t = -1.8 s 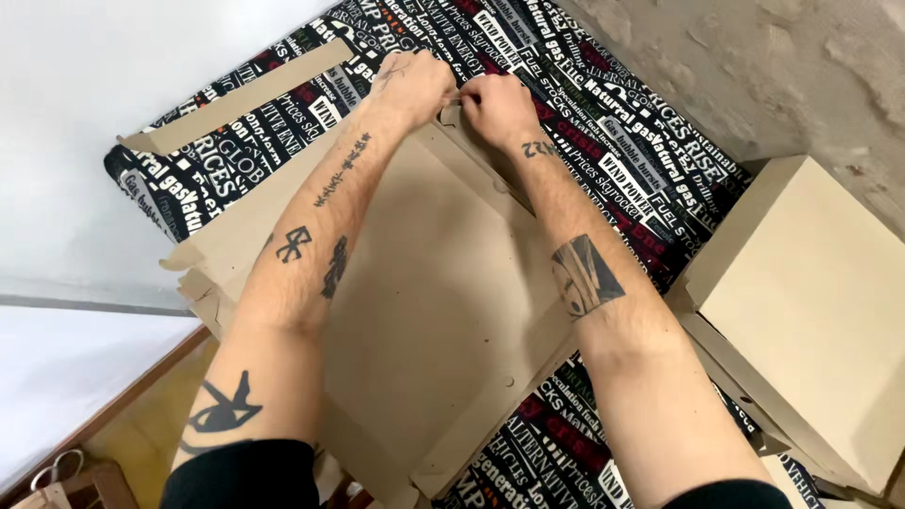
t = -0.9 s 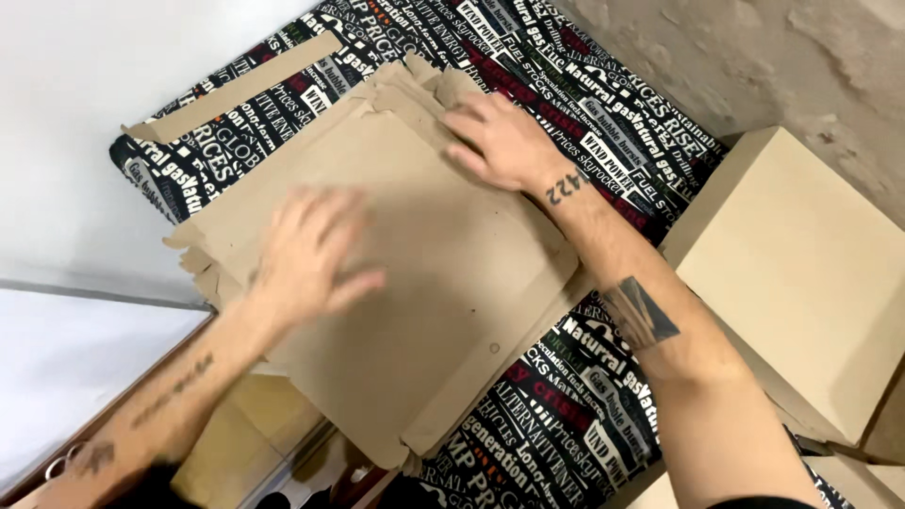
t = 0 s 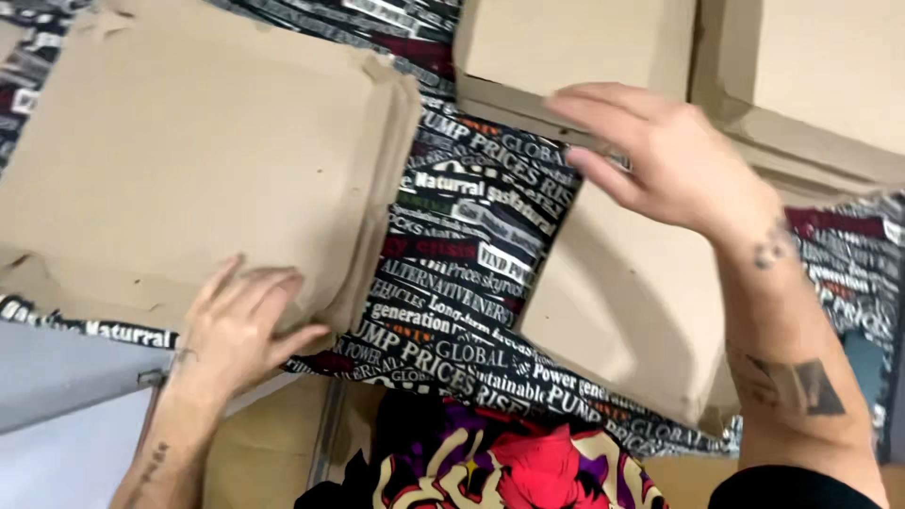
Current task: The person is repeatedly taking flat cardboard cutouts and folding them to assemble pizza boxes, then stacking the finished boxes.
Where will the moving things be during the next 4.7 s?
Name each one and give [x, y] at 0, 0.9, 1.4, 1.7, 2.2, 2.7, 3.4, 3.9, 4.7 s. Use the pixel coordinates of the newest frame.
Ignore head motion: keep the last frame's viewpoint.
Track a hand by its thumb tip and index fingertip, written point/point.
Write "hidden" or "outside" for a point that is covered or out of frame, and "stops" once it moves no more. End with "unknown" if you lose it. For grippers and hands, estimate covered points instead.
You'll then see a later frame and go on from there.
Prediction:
brown cardboard box tray: [636, 290] [652, 294] [655, 300] [611, 287] [518, 225] [173, 190] [212, 172] [220, 176] [220, 176]
brown cardboard pizza box lid: [820, 64] [820, 64] [820, 64] [820, 64] [820, 64] [820, 64] [820, 64] [843, 101] outside
left hand: [326, 334]/[302, 283] [546, 373]/[546, 359] [556, 414]/[520, 390] [472, 344]/[477, 313] [402, 335]/[398, 338] [197, 317]/[147, 319] [245, 281]/[115, 333] [202, 330]/[136, 327] [221, 317]/[200, 308]
right hand: [569, 154]/[549, 104] [731, 413]/[746, 430] [766, 415]/[750, 407] [726, 422]/[727, 389] [685, 434]/[694, 345] [647, 384]/[642, 351] [702, 332]/[696, 311] [873, 172]/outside outside

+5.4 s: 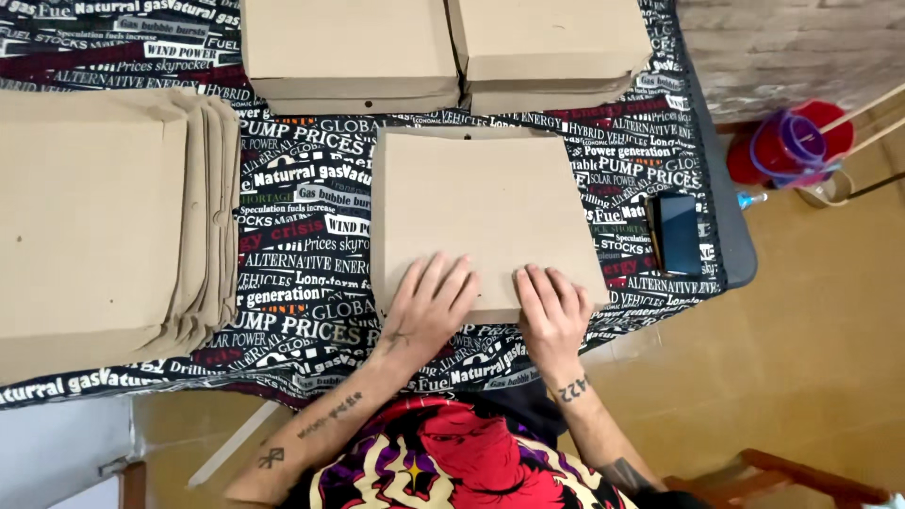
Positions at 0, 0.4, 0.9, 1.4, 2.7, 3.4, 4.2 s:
brown cardboard pizza box lid: [488, 219] [478, 212] [169, 152] [378, 167] [391, 231] outside [115, 220]
brown cardboard pizza box base: [474, 134] [491, 293] [512, 219] [506, 258] [506, 258] [506, 258] [359, 263]
left hand: [473, 290]/[477, 273] [418, 282]/[426, 256] [139, 273]/[115, 275] [280, 258]/[290, 247] [191, 287]/[204, 287] outside [133, 308]/[87, 290]
right hand: [528, 292]/[517, 271] [608, 296]/[638, 267] [617, 263]/[611, 240] [501, 276]/[497, 252] [517, 283]/[520, 280] [510, 331]/[517, 283] [443, 331]/[429, 330]

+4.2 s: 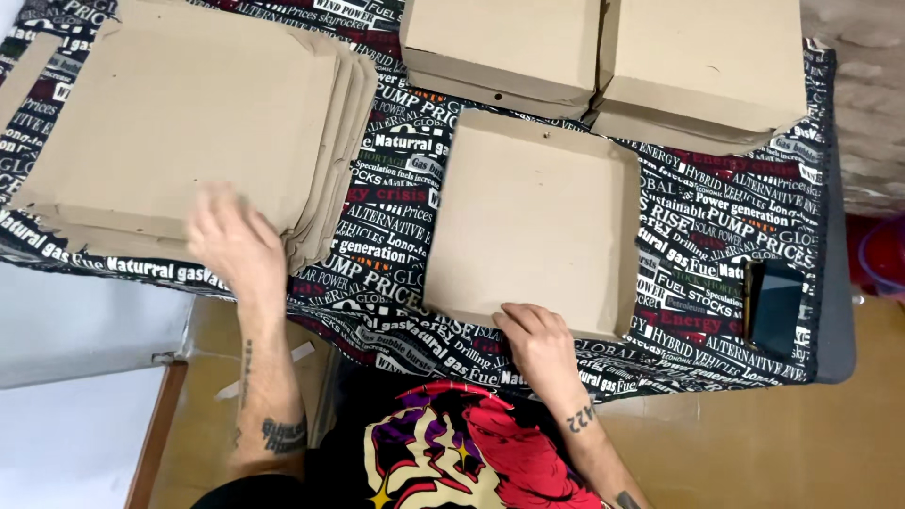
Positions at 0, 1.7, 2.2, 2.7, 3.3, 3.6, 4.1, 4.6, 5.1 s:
brown cardboard pizza box base: [534, 223] [543, 216] [528, 224] [515, 257] [502, 260] [506, 261] [360, 166] [171, 112] [197, 114]
left hand: [252, 211]/[227, 183] [436, 312]/[428, 307] [436, 313]/[439, 305] [398, 329]/[409, 332] [388, 339]/[402, 327] [391, 331]/[398, 329] [230, 280]/[243, 281] [233, 216]/[234, 217] [310, 214]/[253, 200]

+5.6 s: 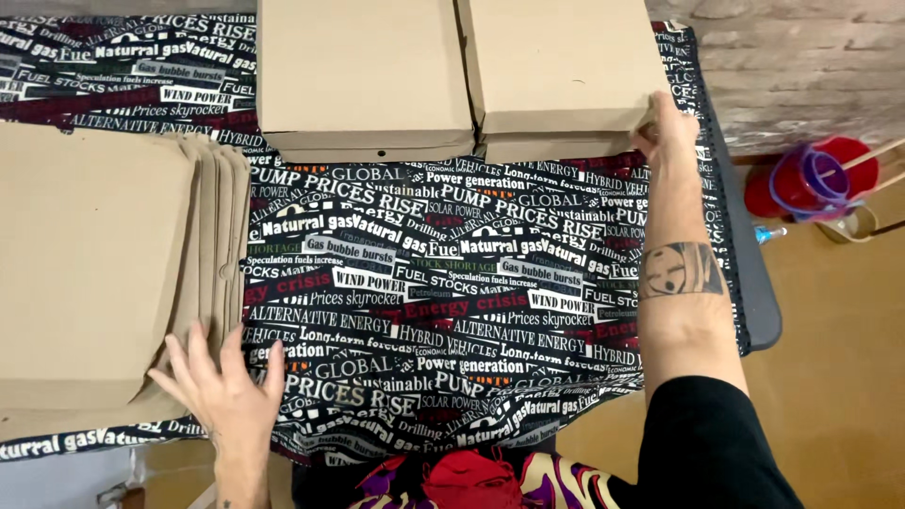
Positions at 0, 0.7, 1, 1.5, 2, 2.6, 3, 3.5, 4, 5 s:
brown cardboard pizza box half with holes: [566, 59] [563, 57] [561, 57] [616, 141] [490, 315] [496, 289] [553, 253] [502, 264] [316, 319] [347, 305]
brown cardboard pizza box half: hidden hidden hidden hidden hidden hidden hidden hidden [539, 262] [566, 258]
left hand: [274, 342]/[237, 330] [287, 342]/[258, 322] [294, 339]/[267, 317] [346, 344]/[329, 321] [419, 322]/[386, 292] [417, 299]/[388, 274] [475, 254]/[458, 228] [360, 314]/[330, 265] [196, 323]/[213, 310] [256, 426]/[250, 391]
right hand: [656, 95]/[649, 106] [648, 90]/[658, 89] [657, 75]/[660, 83] [715, 200]/[712, 193] [600, 348]/[610, 329] [600, 346]/[606, 323] [641, 323]/[654, 304] [585, 364]/[618, 317] [497, 355]/[489, 341] [484, 363]/[476, 354]

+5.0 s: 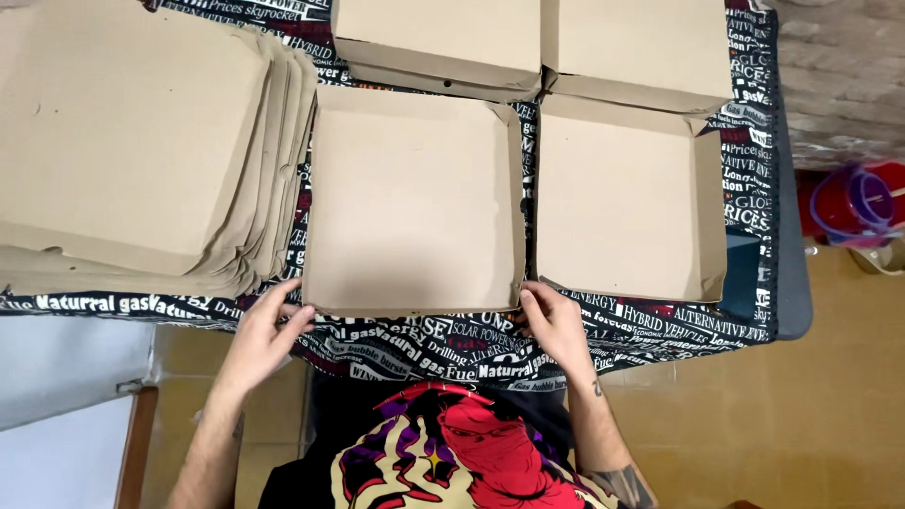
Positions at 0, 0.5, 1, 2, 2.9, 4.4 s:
brown cardboard pizza box half with holes: [417, 201] [407, 205] [416, 210] [221, 137] [133, 137] [133, 137]
brown cardboard pizza box half: [629, 201] [629, 201] [629, 201] [629, 201] [524, 204] [484, 203]
left hand: [303, 314]/[300, 284] [300, 311]/[295, 285] [315, 317]/[298, 279] [182, 270]/[114, 259] [359, 296]/[339, 267] [401, 308]/[381, 254]
right hand: [524, 295]/[515, 287] [514, 309]/[521, 269] [515, 309]/[522, 271] [547, 282]/[590, 232] [462, 309]/[458, 303] [569, 302]/[579, 277]

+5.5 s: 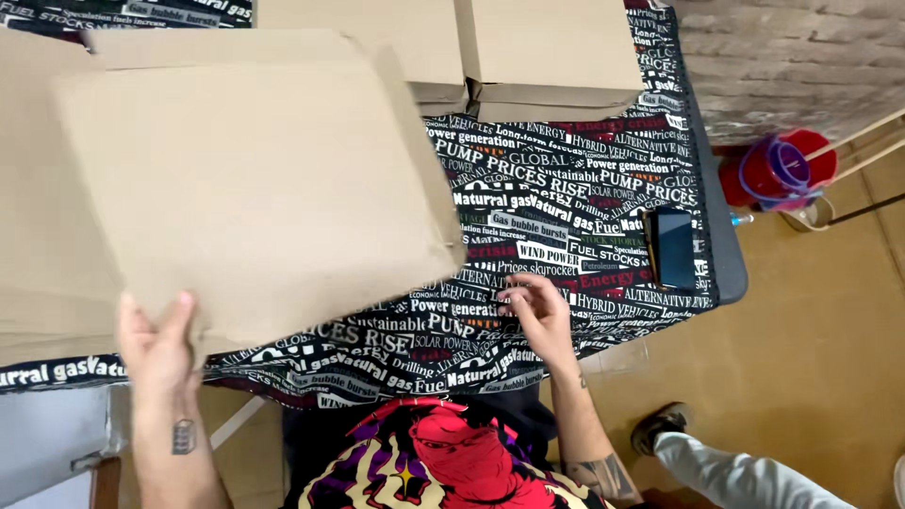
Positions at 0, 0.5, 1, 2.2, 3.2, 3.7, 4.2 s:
brown cardboard pizza box half: [262, 191] [43, 212] [36, 193] stops
brown cardboard pizza box lid: [396, 28] [396, 28] [396, 28] [433, 9] [486, 202] [500, 178] [224, 50]
brown cardboard pizza box base: hidden hidden hidden hidden [473, 307] [504, 291] [539, 225]
left hand: [185, 295]/[145, 279] [61, 318]/[17, 330] [82, 288]/[66, 308] [250, 59]/[287, 12] [374, 285]/[391, 254] [385, 276]/[371, 245] [224, 225]/[168, 203]
right hand: [517, 295]/[515, 276] [516, 288]/[512, 276] [516, 288]/[512, 278] [520, 288]/[518, 284] [558, 270]/[562, 237] [560, 271]/[574, 236] [640, 276]/[649, 259]

